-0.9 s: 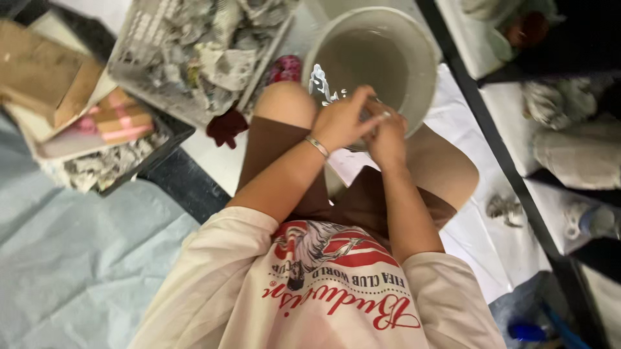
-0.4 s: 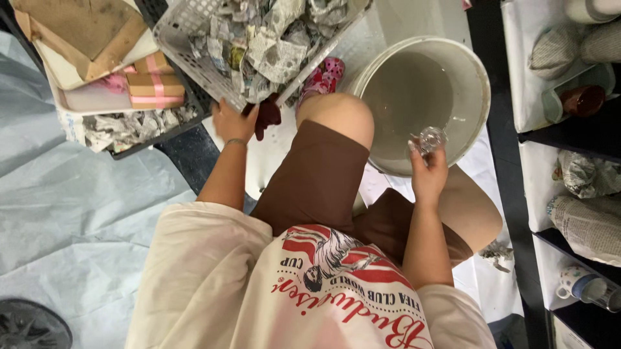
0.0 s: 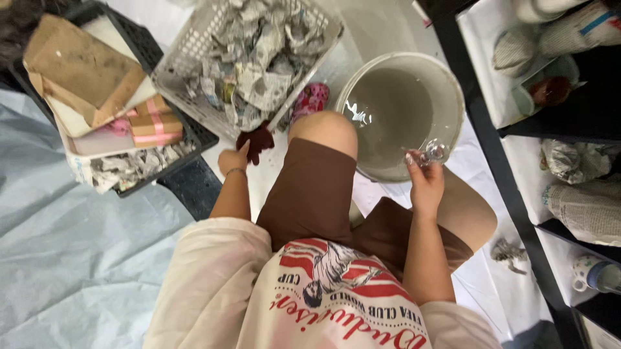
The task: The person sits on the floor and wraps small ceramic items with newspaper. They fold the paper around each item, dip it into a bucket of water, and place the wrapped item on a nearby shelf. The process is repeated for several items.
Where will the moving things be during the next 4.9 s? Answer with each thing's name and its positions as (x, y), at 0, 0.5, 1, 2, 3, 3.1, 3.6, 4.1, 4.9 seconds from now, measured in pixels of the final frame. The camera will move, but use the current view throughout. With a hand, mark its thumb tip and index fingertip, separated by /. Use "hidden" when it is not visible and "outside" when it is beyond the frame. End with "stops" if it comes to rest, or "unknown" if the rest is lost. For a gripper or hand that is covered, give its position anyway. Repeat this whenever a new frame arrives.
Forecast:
small clear stemmed glass: (430, 153) (455, 161) (420, 150) hidden hidden hidden hidden hidden hidden
dark red cloth: (256, 142) (255, 142) (439, 240) (433, 186) (419, 197) (433, 208) (411, 222) (428, 210) (416, 213)
left hand: (250, 141)/(235, 154) (226, 127)/(240, 117) (388, 257)/(393, 249) (399, 151)/(386, 159) (409, 208)/(406, 204) (405, 199)/(400, 202) (397, 184)/(393, 204) (421, 220)/(416, 197) (391, 197)/(389, 196)
right hand: (410, 160)/(416, 153) (437, 160)/(448, 157) (401, 168)/(411, 155) (434, 203)/(471, 173) (475, 212)/(517, 196) (438, 221)/(482, 203) (410, 230)/(413, 216) (440, 188)/(434, 185) (432, 186)/(425, 184)

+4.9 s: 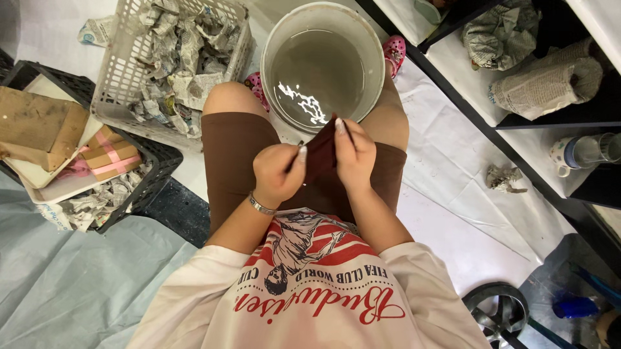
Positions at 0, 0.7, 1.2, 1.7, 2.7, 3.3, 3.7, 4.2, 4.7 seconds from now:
small clear stemmed glass: hidden (327, 156) (310, 163) (333, 153) (340, 174) (336, 161) (349, 153) (354, 139) (361, 134)
dark red cloth: (321, 152) (364, 137) (341, 153) (357, 121) (308, 161) (168, 138) (208, 145) (225, 143) (225, 143)
left hand: (304, 149)/(302, 149) (303, 152)/(306, 140) (325, 168)/(332, 145) (316, 164)/(331, 153) (300, 155)/(295, 171) (157, 115)/(161, 137) (209, 142)/(196, 146) (216, 131)/(199, 120) (225, 122)/(219, 106)
right hand: (338, 127)/(335, 128) (403, 127)/(386, 107) (366, 144)/(360, 131) (363, 162)/(380, 115) (354, 149)/(330, 132) (343, 132)/(336, 123) (355, 123)/(349, 115) (360, 111)/(356, 104) (367, 107)/(364, 100)

